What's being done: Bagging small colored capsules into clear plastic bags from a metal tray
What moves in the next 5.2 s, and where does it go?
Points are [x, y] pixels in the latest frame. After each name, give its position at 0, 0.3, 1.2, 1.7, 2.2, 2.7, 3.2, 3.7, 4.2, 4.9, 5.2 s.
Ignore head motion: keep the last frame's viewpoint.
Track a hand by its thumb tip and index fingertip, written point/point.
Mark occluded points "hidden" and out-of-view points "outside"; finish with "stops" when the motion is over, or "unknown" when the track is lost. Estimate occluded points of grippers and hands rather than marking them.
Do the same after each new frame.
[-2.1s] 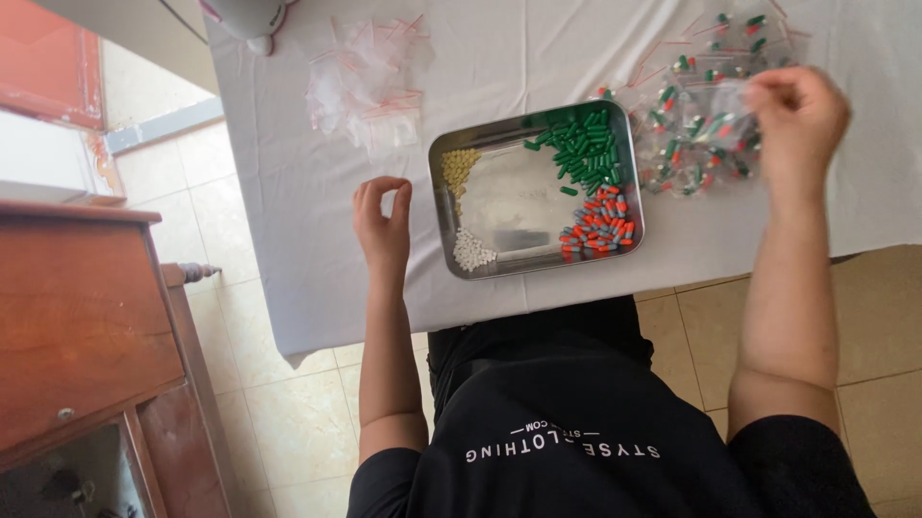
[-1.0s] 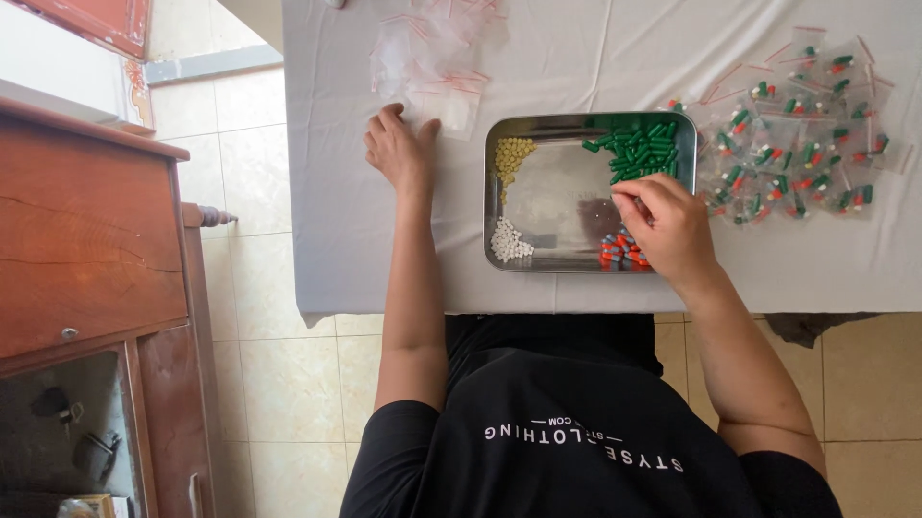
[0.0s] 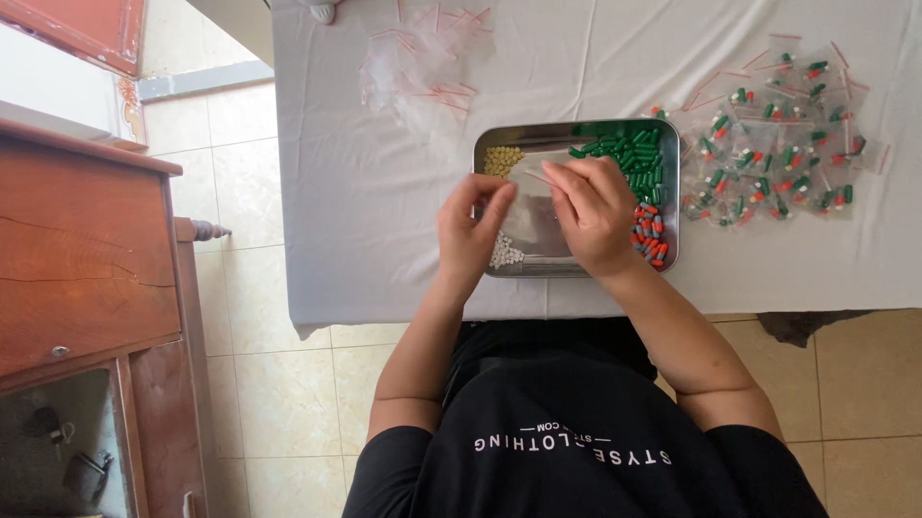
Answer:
small clear zip bag: [527, 194] [540, 205] [536, 215] [544, 207] [552, 213] [546, 214] [561, 225] [564, 226] [570, 225] [536, 217] [531, 218]
left hand: [516, 190]/[509, 184] [547, 194]/[543, 187] [536, 195]/[532, 196] [539, 209]/[536, 175] [556, 212]/[563, 183] [551, 218]/[556, 189] [571, 224]/[573, 209] [581, 234]/[580, 208] [579, 236]/[580, 206] [554, 225]/[547, 193] [549, 226]/[541, 196]
right hand: [551, 173]/[543, 159] [551, 180]/[546, 169] [546, 193]/[541, 185] [551, 188]/[554, 184] [550, 204]/[550, 197] [539, 209]/[552, 213] [566, 218]/[575, 213] [631, 222]/[639, 219] [623, 226]/[625, 211] [606, 212]/[608, 197] [607, 202]/[614, 197]

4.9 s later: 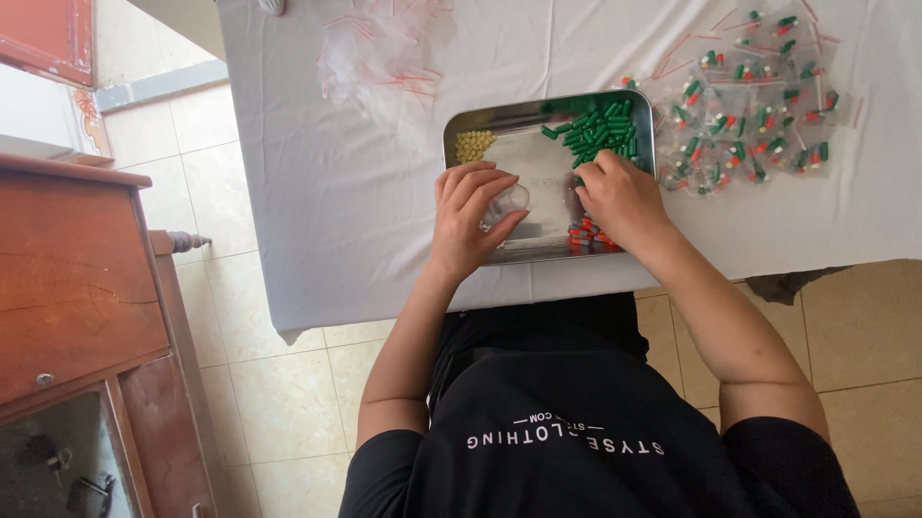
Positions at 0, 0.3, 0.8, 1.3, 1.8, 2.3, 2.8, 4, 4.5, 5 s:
small clear zip bag: [507, 203] [503, 205] [486, 207] [427, 210] [441, 210] [417, 209] [426, 213] [439, 216] [476, 213] [544, 207]
left hand: [526, 210]/[515, 178] [522, 211]/[509, 182] [506, 214]/[493, 182] [448, 214]/[425, 189] [459, 212]/[439, 190] [438, 211]/[412, 187] [448, 214]/[423, 191] [460, 222]/[436, 196] [493, 214]/[473, 187] [538, 223]/[536, 183]
right hand: [582, 191]/[582, 175] [581, 181]/[587, 175] [520, 182]/[518, 173] [476, 198]/[481, 193] [476, 190]/[477, 185] [491, 215]/[489, 210] [479, 218]/[484, 213] [484, 199]/[487, 199] [487, 210]/[491, 202] [559, 176]/[557, 178]

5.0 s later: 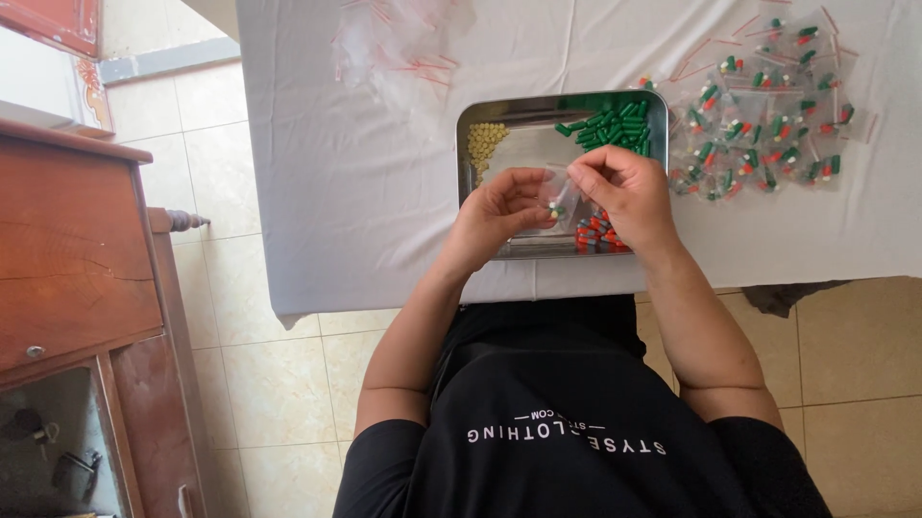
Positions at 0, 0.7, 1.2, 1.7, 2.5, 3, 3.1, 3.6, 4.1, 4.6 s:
small clear zip bag: [556, 200] [568, 186] [569, 193] [573, 193] [758, 113] [752, 100] hidden hidden hidden hidden
small clear zip bag: hidden hidden hidden hidden hidden [397, 80] [392, 81] [479, 126] [540, 186] [539, 187]
left hand: [549, 215]/[549, 175] [563, 176]/[564, 158] [570, 172]/[568, 169] [569, 174]/[564, 171] [397, 105]/[400, 97] [408, 95]/[405, 100] [389, 90]/[395, 91] [483, 127]/[465, 90] [549, 174]/[547, 169] [543, 171]/[542, 167]
right hand: [574, 169]/[572, 171] [583, 154]/[582, 155] [581, 173]/[581, 172] [584, 166]/[586, 169] [805, 87]/[789, 88] [761, 104]/[768, 88] [747, 108]/[748, 93] [581, 153]/[583, 125] [567, 164]/[561, 155] [562, 173]/[553, 155]

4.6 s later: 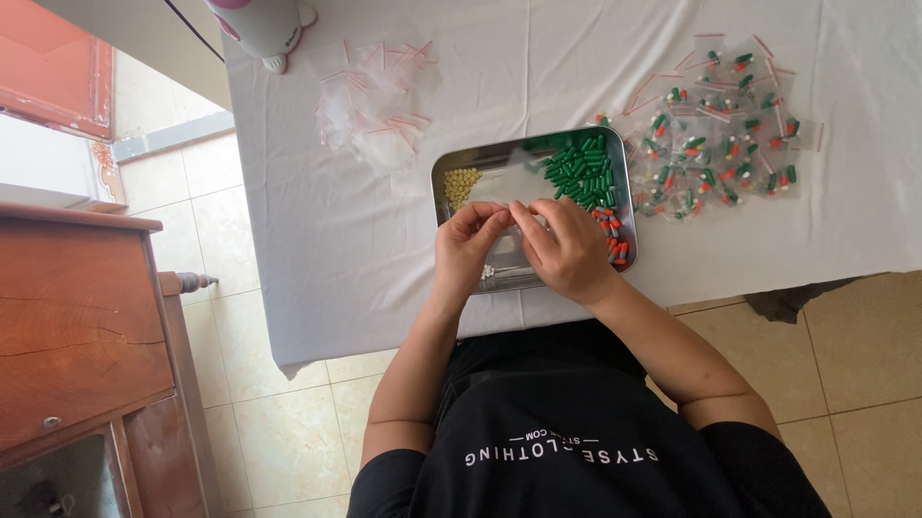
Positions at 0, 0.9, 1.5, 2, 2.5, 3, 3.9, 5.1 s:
small clear zip bag: [506, 230] [505, 200] [510, 225] [510, 232] [507, 242] [509, 249] [509, 244] [472, 233]
left hand: [509, 214]/[509, 211] [507, 216]/[509, 212] [507, 230]/[499, 235] [511, 235]/[516, 206] [517, 253]/[514, 219] [517, 256]/[520, 228] [522, 248]/[520, 225] [488, 236]/[477, 208]
right hand: [524, 217]/[512, 202] [518, 221]/[515, 203] [525, 207]/[523, 208] [512, 222]/[509, 221] [505, 240]/[515, 244] [509, 241]/[526, 247] [587, 230]/[596, 228] [533, 170]/[539, 166]

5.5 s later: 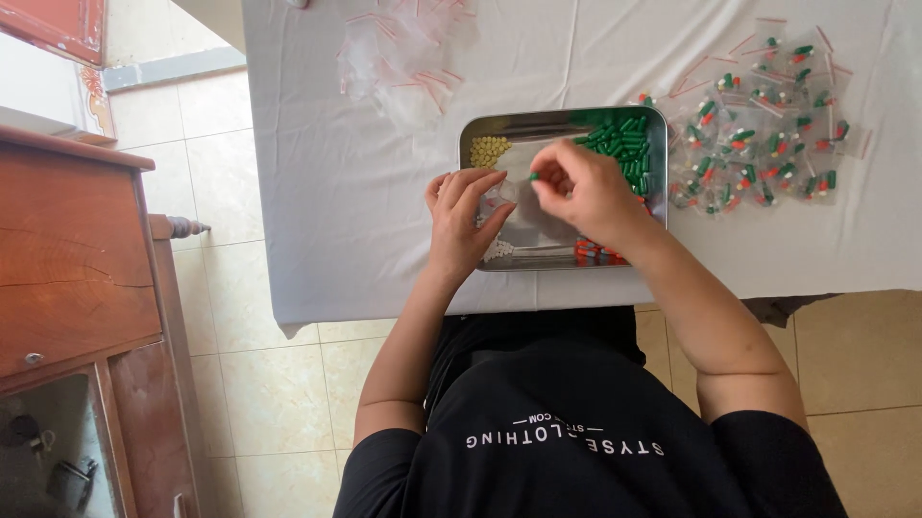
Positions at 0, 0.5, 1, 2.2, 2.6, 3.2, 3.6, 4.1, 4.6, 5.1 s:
small clear zip bag: [493, 203] [474, 196] [461, 199] [426, 225] [460, 221] [493, 217] [528, 214] [541, 208] [546, 233] [545, 231]
left hand: [513, 203]/[503, 173] [493, 203]/[477, 173] [478, 207]/[460, 178] [441, 231]/[426, 205] [471, 232]/[458, 204] [503, 226]/[492, 197] [520, 240]/[512, 192] [536, 239]/[531, 191] [541, 210]/[539, 209] [540, 208]/[539, 207]
right hand: [538, 188]/[536, 169] [527, 151]/[522, 143] [511, 144]/[514, 140] [494, 215]/[494, 211] [489, 209]/[489, 209] [500, 222]/[507, 214] [544, 195]/[540, 200] [555, 184]/[553, 189] [554, 210]/[556, 218] [550, 207]/[549, 213]

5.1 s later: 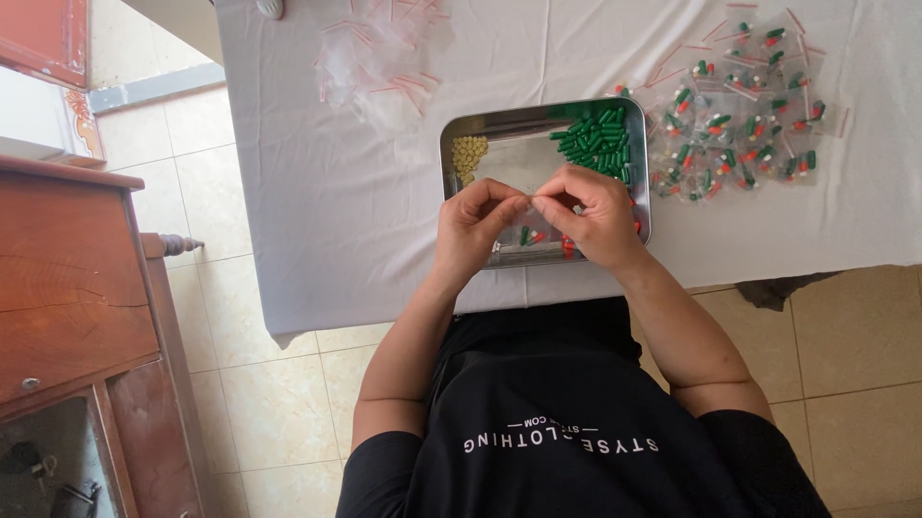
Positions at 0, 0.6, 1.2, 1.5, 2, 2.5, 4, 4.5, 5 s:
small clear zip bag: [530, 223] [538, 215] [682, 130] [739, 102] [726, 109] hidden hidden hidden hidden
small clear zip bag: hidden hidden [389, 110] [389, 110] [389, 110] [391, 116] [503, 191] [513, 205] [497, 187]
left hand: [523, 200]/[521, 199] [523, 193]/[519, 191] [393, 160]/[393, 165] [383, 165]/[380, 156] [422, 151]/[415, 147] [413, 148]/[402, 143] [511, 179]/[511, 175] [514, 195]/[510, 196] [509, 206]/[503, 206]
right hand: [532, 198]/[531, 204] [548, 187]/[549, 192] [706, 107]/[709, 99] [765, 70]/[775, 73] [775, 80]/[780, 67] [643, 118]/[640, 110] [520, 183]/[511, 164] [520, 189]/[514, 182] [514, 191]/[504, 187]

